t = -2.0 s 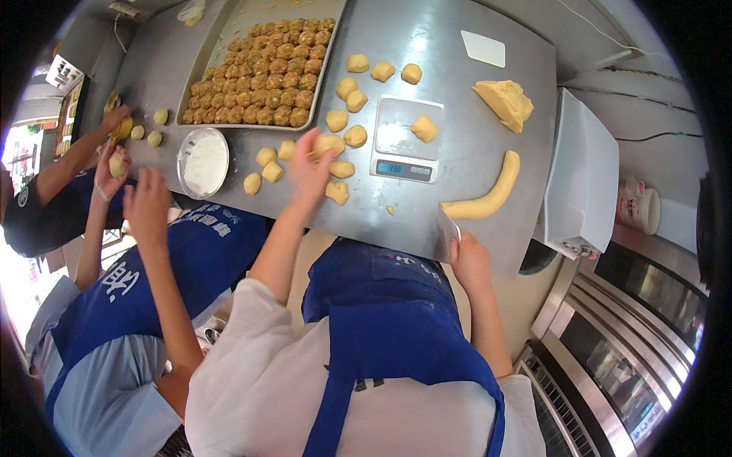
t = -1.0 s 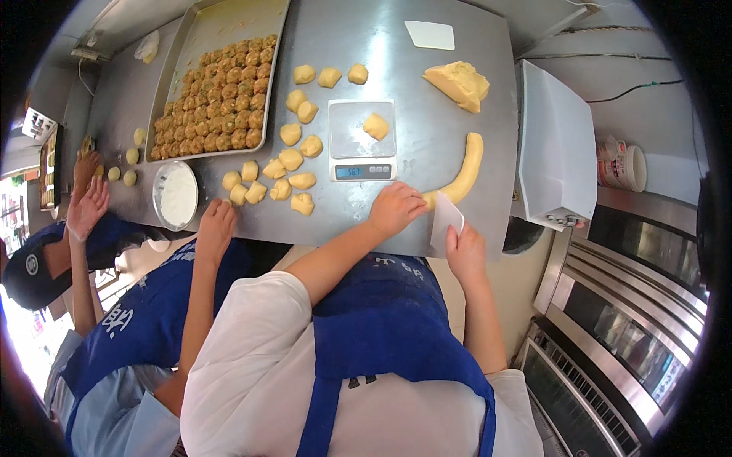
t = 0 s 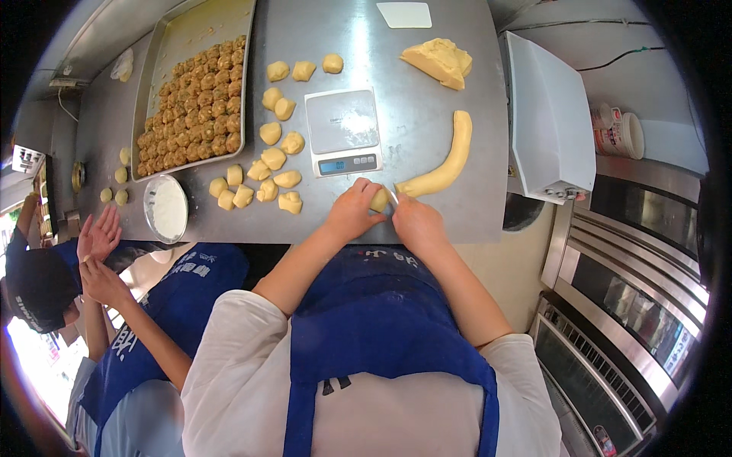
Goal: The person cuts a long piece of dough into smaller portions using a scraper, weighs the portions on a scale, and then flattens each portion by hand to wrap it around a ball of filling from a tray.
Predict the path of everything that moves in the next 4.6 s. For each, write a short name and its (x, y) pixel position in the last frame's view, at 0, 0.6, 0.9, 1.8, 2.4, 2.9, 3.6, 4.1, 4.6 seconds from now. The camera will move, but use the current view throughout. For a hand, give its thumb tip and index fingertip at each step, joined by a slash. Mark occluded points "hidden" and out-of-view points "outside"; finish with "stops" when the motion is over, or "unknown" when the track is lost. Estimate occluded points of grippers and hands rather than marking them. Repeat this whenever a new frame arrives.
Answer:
white plastic dough scraper: (392, 197) (429, 198) (424, 196) (414, 207) (382, 204) (405, 213) (391, 203) (428, 206) (436, 195)
dough portion: (379, 200) (344, 199) (328, 198) stops
dough portion: (406, 189) (406, 189) (408, 190) (341, 118) (316, 116) (316, 116) (316, 116) (322, 114) (335, 121)
left hand: (384, 218)/(379, 191) (373, 150)/(361, 121) (405, 210)/(412, 176) (343, 116)/(328, 103) (365, 206)/(370, 178) (383, 205)/(393, 190) (382, 197)/(379, 192) (327, 124)/(323, 103) (419, 203)/(421, 171)
right hand: (398, 212)/(403, 207) (435, 200)/(441, 197) (429, 193)/(432, 193) (422, 203)/(425, 195) (388, 206)/(392, 197) (415, 214)/(416, 204) (398, 210)/(402, 207) (435, 208)/(436, 199) (439, 192)/(444, 189)

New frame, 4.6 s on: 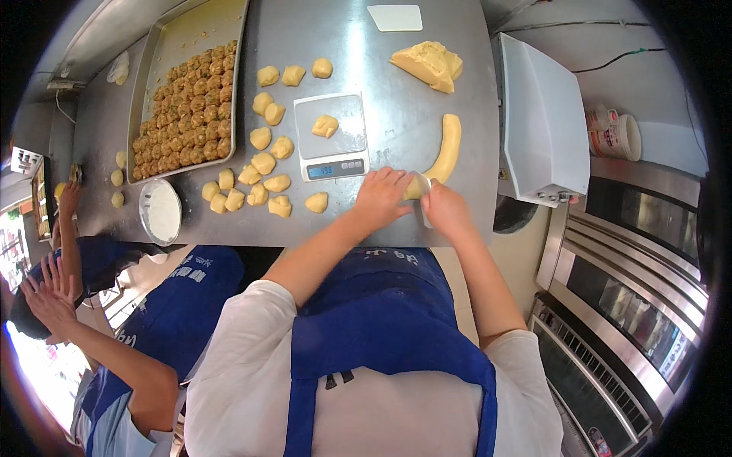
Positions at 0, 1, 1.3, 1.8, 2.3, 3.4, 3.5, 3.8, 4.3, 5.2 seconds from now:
white plastic dough scraper: (426, 199) (416, 207) (402, 211) (382, 205) (409, 204) (452, 224) (451, 223) (428, 190) (476, 155) (385, 209)
long dough log: (447, 154) (447, 154) (447, 154) (447, 154) (447, 154) (447, 154) (447, 154) (446, 139) (431, 171) (421, 178)
dough portion: (325, 126) hidden hidden (363, 199) (242, 202) (212, 219) stops
dough portion: (414, 186) (350, 100) (341, 112) stops
left hand: (408, 207)/(410, 176) (362, 111)/(350, 81) (333, 131)/(329, 104) (365, 207)/(364, 187) (218, 193)/(245, 181) (358, 112)/(354, 106) (368, 122)/(362, 106) (440, 166)/(428, 144) (398, 209)/(411, 184) (362, 197)/(359, 190)
right hand: (429, 196)/(434, 193) (420, 216)/(424, 214) (409, 213)/(411, 205) (389, 213)/(392, 208) (418, 201)/(416, 193) (463, 221)/(461, 216) (463, 224)/(462, 218) (445, 184)/(438, 179) (484, 155)/(484, 162) (388, 212)/(391, 207)

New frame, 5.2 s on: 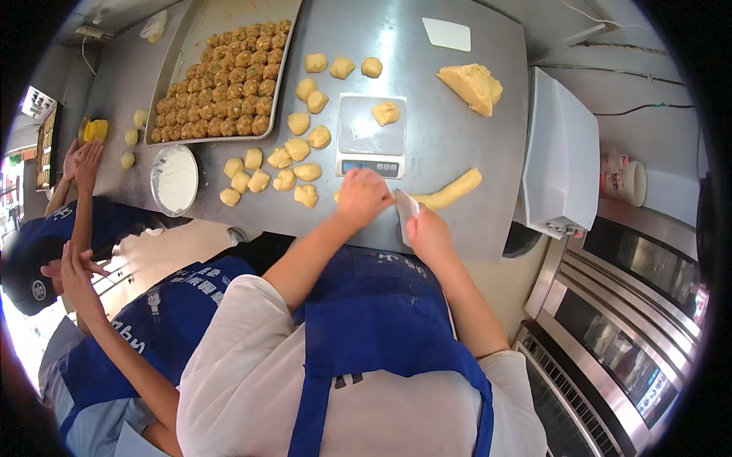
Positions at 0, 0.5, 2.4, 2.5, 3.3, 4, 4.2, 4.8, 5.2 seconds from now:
white plastic dough scraper: (407, 215) (435, 214) (445, 231) (442, 226) (413, 219) (437, 218) (430, 204) (435, 203) (417, 218)
dough portion: hidden (348, 128) (372, 135) stops
dough portion: hidden hidden hidden hidden hidden (415, 204) (415, 204) (413, 201) (373, 195)
left hand: (385, 201)/(383, 193) (338, 110)/(355, 116) (407, 177)/(409, 149) (418, 193)/(421, 165) (402, 208)/(401, 204) (380, 148)/(370, 120) (402, 201)/(406, 169) (411, 214)/(414, 185) (378, 169)/(384, 179)
right hand: (410, 219)/(413, 214) (445, 219)/(447, 213) (457, 231)/(457, 223) (454, 227)/(454, 218) (416, 222)/(421, 207) (446, 219)/(449, 210) (436, 220)/(443, 214) (439, 202)/(442, 198) (426, 229)/(429, 222)

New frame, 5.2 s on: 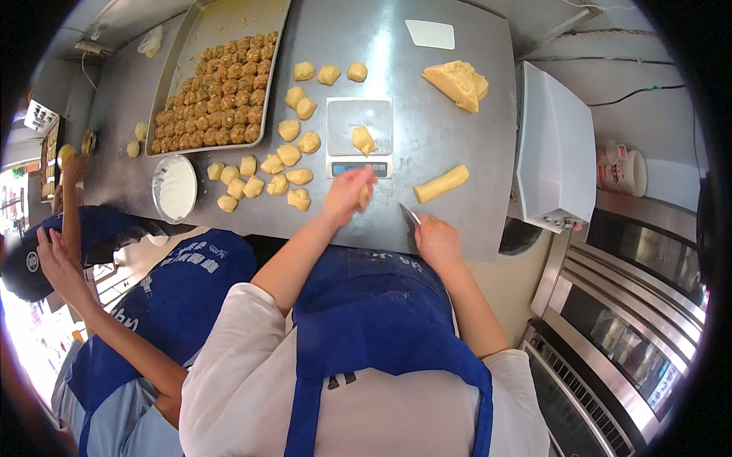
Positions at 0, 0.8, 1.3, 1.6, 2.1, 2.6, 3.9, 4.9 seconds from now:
white plastic dough scraper: (409, 217) (447, 211) (442, 182) (452, 194) (435, 207) (421, 205) (392, 213) (408, 212)
dough portion: (364, 141) (320, 46) (328, 49) stops
dough portion: (365, 195) (335, 128) (335, 128) (335, 128) (369, 166) (400, 205) hidden (343, 128)
dough portion: hidden hidden (432, 191) (418, 186) (369, 118) (369, 118) (374, 118) (392, 207)
left hand: (368, 170)/(375, 180) (328, 48)/(311, 47) (420, 210)/(432, 176) (417, 198)/(415, 184) (372, 127)/(360, 103) (400, 217)/(403, 190) (374, 129)/(372, 104) (395, 216)/(392, 191)
right hand: (419, 228)/(422, 221) (449, 219)/(451, 213) (445, 196)/(449, 193) (460, 195)/(459, 189) (442, 215)/(445, 212) (430, 220)/(430, 215) (400, 229)/(404, 228) (413, 213)/(416, 208)

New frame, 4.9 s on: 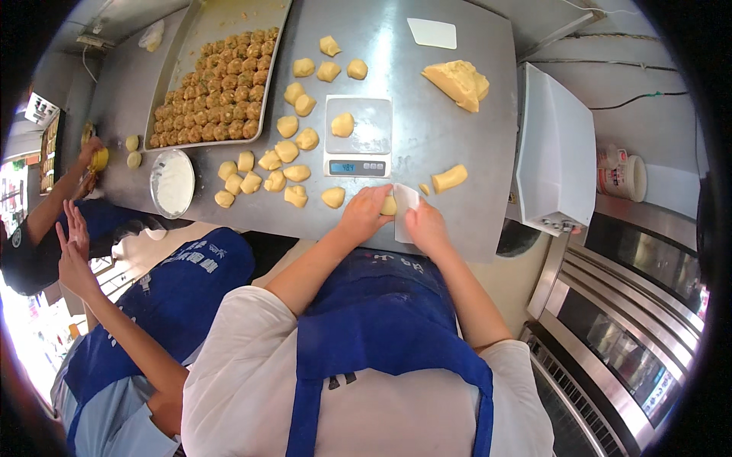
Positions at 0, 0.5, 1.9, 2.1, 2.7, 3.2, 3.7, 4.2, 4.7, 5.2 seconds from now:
white plastic dough scraper: (405, 211) (414, 220) (428, 224) (418, 221) (461, 228) (478, 190) stops
dough portion: (342, 125) (342, 125) (262, 208) stops
dough portion: (389, 206) (371, 140) (372, 118) stops
left hand: (392, 215)/(389, 189) (390, 139)/(380, 132) (272, 204)/(263, 201) (337, 211)/(329, 199) (422, 199)/(422, 173) (350, 170)/(368, 157) (318, 175)/(328, 164) (293, 184)/(308, 168) (173, 185)/(199, 178) (162, 177)/(185, 176)
right hand: (410, 212)/(413, 207) (423, 221)/(425, 211) (437, 224)/(437, 217) (427, 221)/(428, 215) (472, 228)/(472, 219) (368, 170)/(359, 146) (316, 158)/(297, 150) (304, 124)/(301, 114) (201, 166)/(216, 139) (170, 195)/(190, 173)

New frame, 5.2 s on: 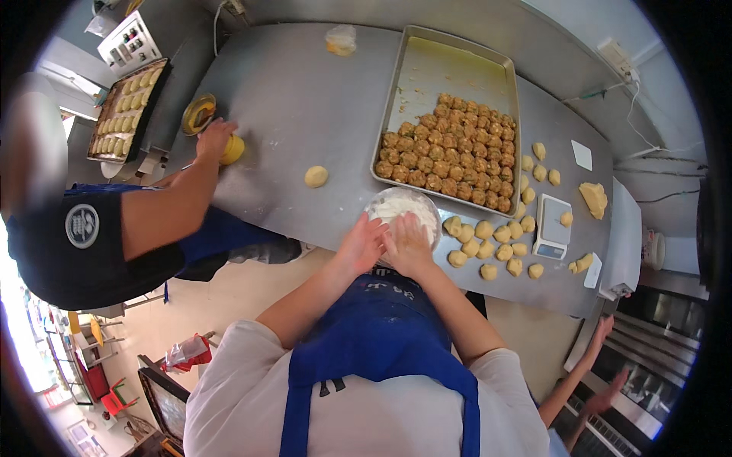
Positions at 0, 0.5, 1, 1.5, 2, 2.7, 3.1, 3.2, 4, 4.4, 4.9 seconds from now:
dough portion: (456, 258) (453, 257) (414, 228) (408, 223) (401, 217) (385, 206) (410, 197) (418, 201) (427, 210) (401, 202) (392, 191)
brown filling ball: hidden hidden hidden hidden hidden hidden (423, 185) (433, 193) (432, 230) (412, 219) (408, 204)
left hand: (364, 212)/(384, 218) (389, 211)/(405, 214) (403, 192)/(428, 202) (387, 178)/(423, 188) (369, 164)/(424, 179) (379, 194)/(386, 194) (409, 183)/(418, 185) (418, 190)/(426, 188) (434, 205)/(447, 196) (412, 194)/(426, 185) (398, 187)/(412, 168)
right hand: (381, 237)/(398, 217) (447, 223)/(450, 216) (420, 221)/(420, 206) (403, 197)/(397, 185) (404, 186)/(399, 178) (426, 103)/(430, 97) (419, 185)/(415, 160) (424, 198)/(426, 166) (445, 207)/(431, 190) (414, 194)/(400, 175) (415, 184)/(396, 170)

